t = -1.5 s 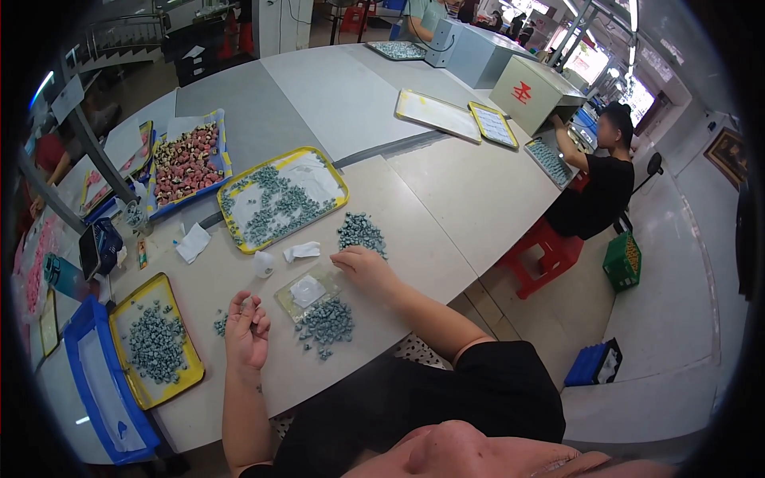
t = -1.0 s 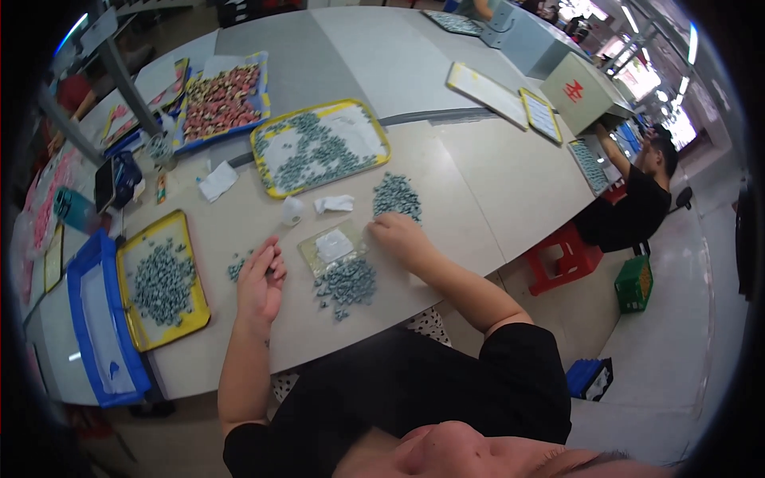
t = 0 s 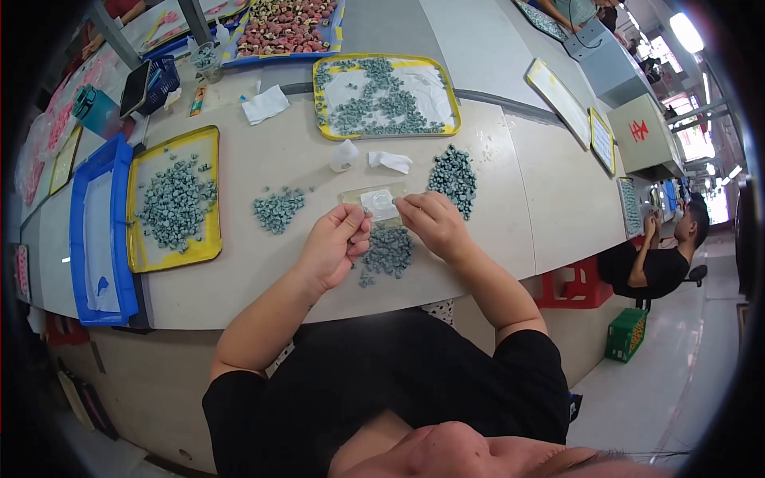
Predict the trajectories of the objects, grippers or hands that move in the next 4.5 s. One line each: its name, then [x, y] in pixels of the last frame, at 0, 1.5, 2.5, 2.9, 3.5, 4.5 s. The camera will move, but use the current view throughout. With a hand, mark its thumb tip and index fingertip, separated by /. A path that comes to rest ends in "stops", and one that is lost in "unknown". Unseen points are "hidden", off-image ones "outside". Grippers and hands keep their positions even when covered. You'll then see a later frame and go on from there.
small teal plastic cap: [394, 201] [379, 209] [361, 225] [360, 230] [364, 228] hidden
left hand: [359, 208]/[367, 212] [355, 214]/[358, 231] [352, 216]/[349, 240] [351, 225]/[353, 243] [359, 224]/[355, 236] [370, 227]/[362, 246]
right hand: [406, 215]/[401, 202] [387, 212]/[386, 216] [369, 235]/[366, 226] [365, 237]/[364, 231] [364, 237]/[367, 230] [423, 201]/[420, 192]

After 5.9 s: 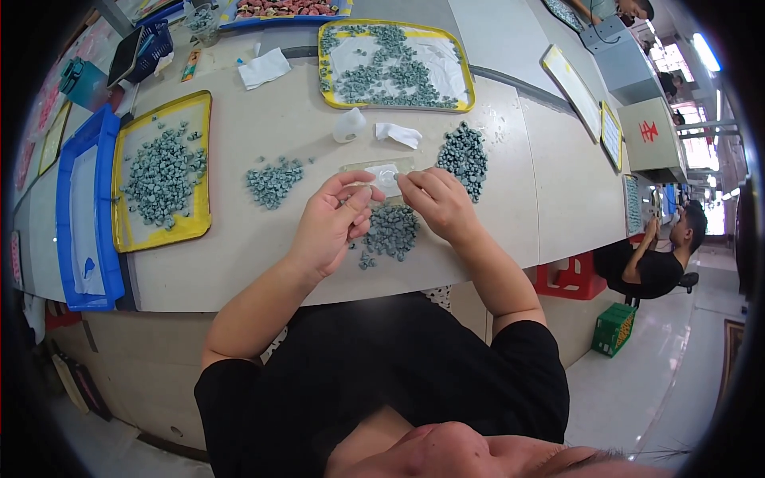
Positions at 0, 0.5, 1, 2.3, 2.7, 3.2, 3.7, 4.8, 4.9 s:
small teal plastic cap: [396, 177] [390, 188] [376, 198] hidden hidden hidden hidden hidden hidden
small teal plastic cap: hidden hidden hidden hidden [432, 164] [400, 166] [398, 165] [398, 173] [395, 174]
left hand: [365, 188]/[373, 179] [364, 189]/[368, 205] [365, 191]/[367, 209] [385, 215]/[379, 221] [367, 192]/[375, 190] [355, 182]/[369, 175] [360, 184]/[372, 179] [370, 191]/[371, 185] [368, 191]/[370, 185]
right hand: [410, 194]/[403, 179] [398, 198]/[402, 191] [385, 209]/[384, 201] [454, 175]/[452, 168] [440, 172]/[438, 166] [421, 172]/[415, 165] [407, 168]/[408, 159] [415, 191]/[406, 174] [414, 191]/[404, 174]

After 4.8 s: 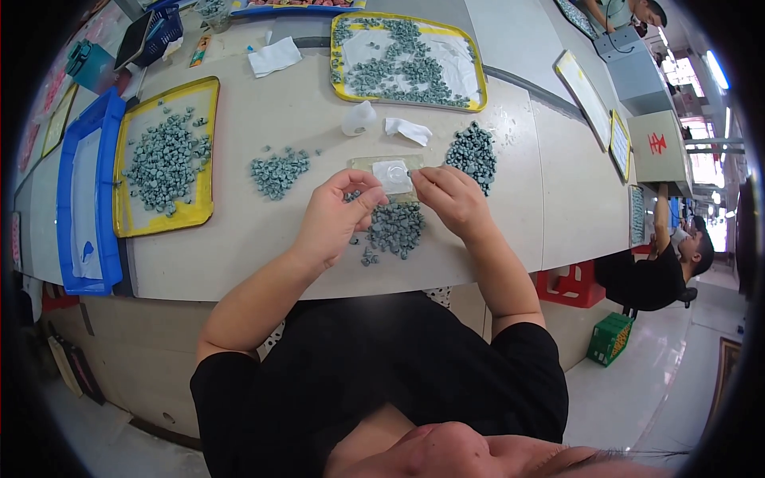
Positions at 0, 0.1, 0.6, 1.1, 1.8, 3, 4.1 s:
small teal plastic cap: [409, 173] [405, 174] [406, 173] [391, 181] [376, 190] hidden hidden
left hand: [379, 191]/[380, 184] [377, 191]/[380, 184] [368, 186]/[376, 192] [366, 182]/[373, 197] [366, 186]/[368, 202] [385, 207]/[381, 221] [364, 187]/[371, 184]
right hand: [425, 193]/[417, 175] [424, 193]/[414, 175] [411, 189]/[410, 174] [397, 187]/[399, 188] [382, 205]/[381, 191] [465, 182]/[462, 172] [428, 162]/[420, 156]

